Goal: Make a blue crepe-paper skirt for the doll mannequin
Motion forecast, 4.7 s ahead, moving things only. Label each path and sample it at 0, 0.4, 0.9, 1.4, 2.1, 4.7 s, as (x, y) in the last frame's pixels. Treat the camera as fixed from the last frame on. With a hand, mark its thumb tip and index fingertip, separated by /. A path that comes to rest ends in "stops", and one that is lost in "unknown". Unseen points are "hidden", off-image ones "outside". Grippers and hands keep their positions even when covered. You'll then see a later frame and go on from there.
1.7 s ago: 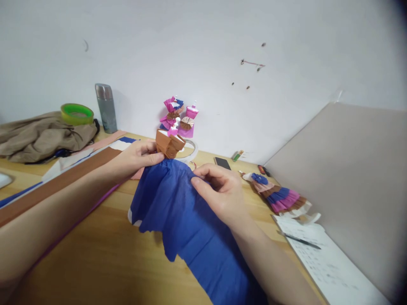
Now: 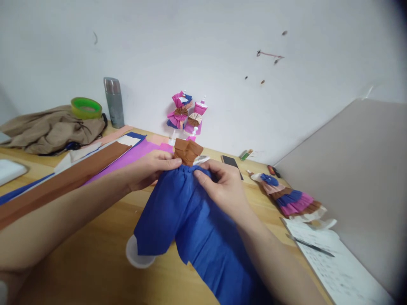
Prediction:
blue crepe paper sheet: (203, 229) (207, 231) (210, 228) (211, 226) (205, 232) (175, 186)
white tape roll: (201, 160) (202, 155) (203, 150) (202, 148) (201, 145) hidden
left hand: (186, 161)/(186, 173) (185, 168)/(196, 171) (185, 161)/(195, 165) (185, 157)/(187, 166) (184, 157)/(190, 162) unknown
right hand: (197, 171)/(198, 178) (197, 174)/(197, 180) (202, 170)/(205, 182) (207, 170)/(200, 171) (197, 181)/(194, 180) (181, 211)/(174, 192)

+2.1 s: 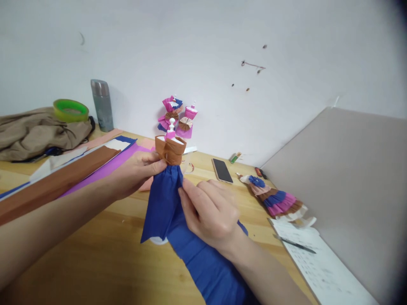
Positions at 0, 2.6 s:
blue crepe paper sheet: (191, 241) (162, 193)
right hand: (184, 187)/(181, 186) (168, 219)/(161, 200)

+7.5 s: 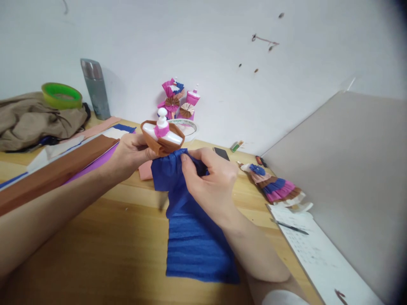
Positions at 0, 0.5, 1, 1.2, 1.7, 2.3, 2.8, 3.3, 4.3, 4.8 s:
doll mannequin with brown paper bodice: (163, 141) (164, 141) (165, 142) (165, 142) (159, 139) (135, 121) (134, 117) (136, 123) stops
blue crepe paper sheet: (193, 219) (190, 220) (188, 224) (187, 225) (186, 232) (163, 197) (105, 176) (118, 184) (139, 209) (151, 224)
white tape roll: (183, 127) (182, 128) (184, 129) (184, 129) (182, 130) (171, 127) (169, 122) (173, 130) (175, 127) (177, 126)
scissors with red and yellow handles: hidden hidden hidden hidden (206, 202) (206, 202) (206, 202) (206, 202) (207, 203) (214, 190)
left hand: (165, 152)/(167, 144) (163, 150)/(167, 145) (164, 150)/(168, 146) (165, 150)/(169, 145) (162, 147)/(165, 142) (140, 136)/(150, 130) (139, 128)/(148, 125) (140, 136)/(151, 133) unknown
right hand: (187, 155)/(186, 164) (183, 157)/(180, 165) (177, 160)/(176, 166) (175, 162)/(174, 165) (167, 169)/(166, 160) (118, 267)/(121, 185) (60, 299)/(90, 177) (83, 285)/(91, 194) (214, 205)/(199, 190) (218, 213)/(205, 179)

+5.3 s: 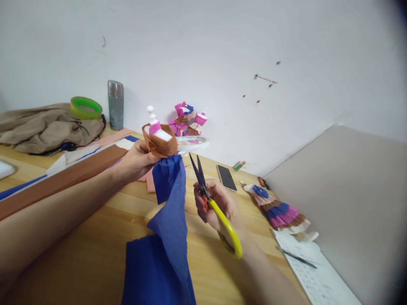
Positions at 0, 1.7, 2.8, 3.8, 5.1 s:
doll mannequin with brown paper bodice: (161, 143) (180, 149) (187, 156) (181, 149) (184, 150)
blue crepe paper sheet: (167, 233) (190, 227) (187, 226) (189, 227) (191, 227)
scissors with red and yellow handles: (212, 206) (219, 210) stops
left hand: (164, 155)/(165, 148) (180, 159)/(181, 158) (187, 165)/(188, 165) (180, 159)/(183, 160) (185, 161)/(186, 163)
right hand: (205, 209)/(198, 194) (212, 181)/(206, 185) (191, 171)/(192, 182) (199, 165)/(193, 156) (198, 164)/(197, 173)

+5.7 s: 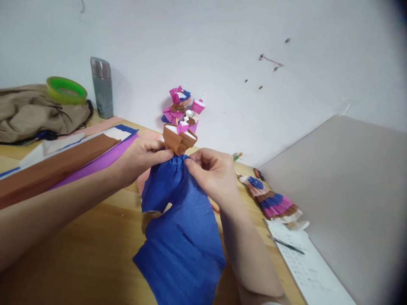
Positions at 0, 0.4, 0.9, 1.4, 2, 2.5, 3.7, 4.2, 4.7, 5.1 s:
right hand: (186, 160)/(188, 168) (186, 162)/(188, 170) (192, 161)/(189, 165) (190, 161)/(194, 170) (185, 162)/(193, 172) (184, 163)/(185, 176) (191, 161)/(189, 168) (188, 161)/(189, 172) (185, 163)/(188, 173) (185, 161)/(191, 171)

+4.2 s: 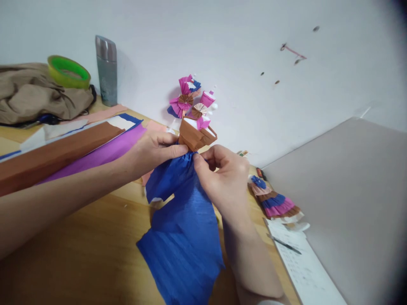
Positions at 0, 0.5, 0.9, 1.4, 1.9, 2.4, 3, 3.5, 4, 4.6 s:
left hand: (189, 150)/(189, 151) (190, 151)/(191, 152) (189, 150)/(189, 154) (190, 151)/(188, 154) (188, 149)/(182, 156) (186, 147)/(182, 153) (188, 149)/(181, 156) (187, 148)/(180, 155) (187, 148)/(180, 156) (189, 152)/(184, 157)
right hand: (199, 156)/(199, 168) (195, 157)/(198, 168) (196, 155)/(202, 166) (193, 157)/(197, 167) (194, 157)/(195, 167) (213, 154)/(212, 154) (196, 157)/(199, 165) (198, 157)/(200, 165) (195, 156)/(198, 160) (194, 156)/(195, 166)

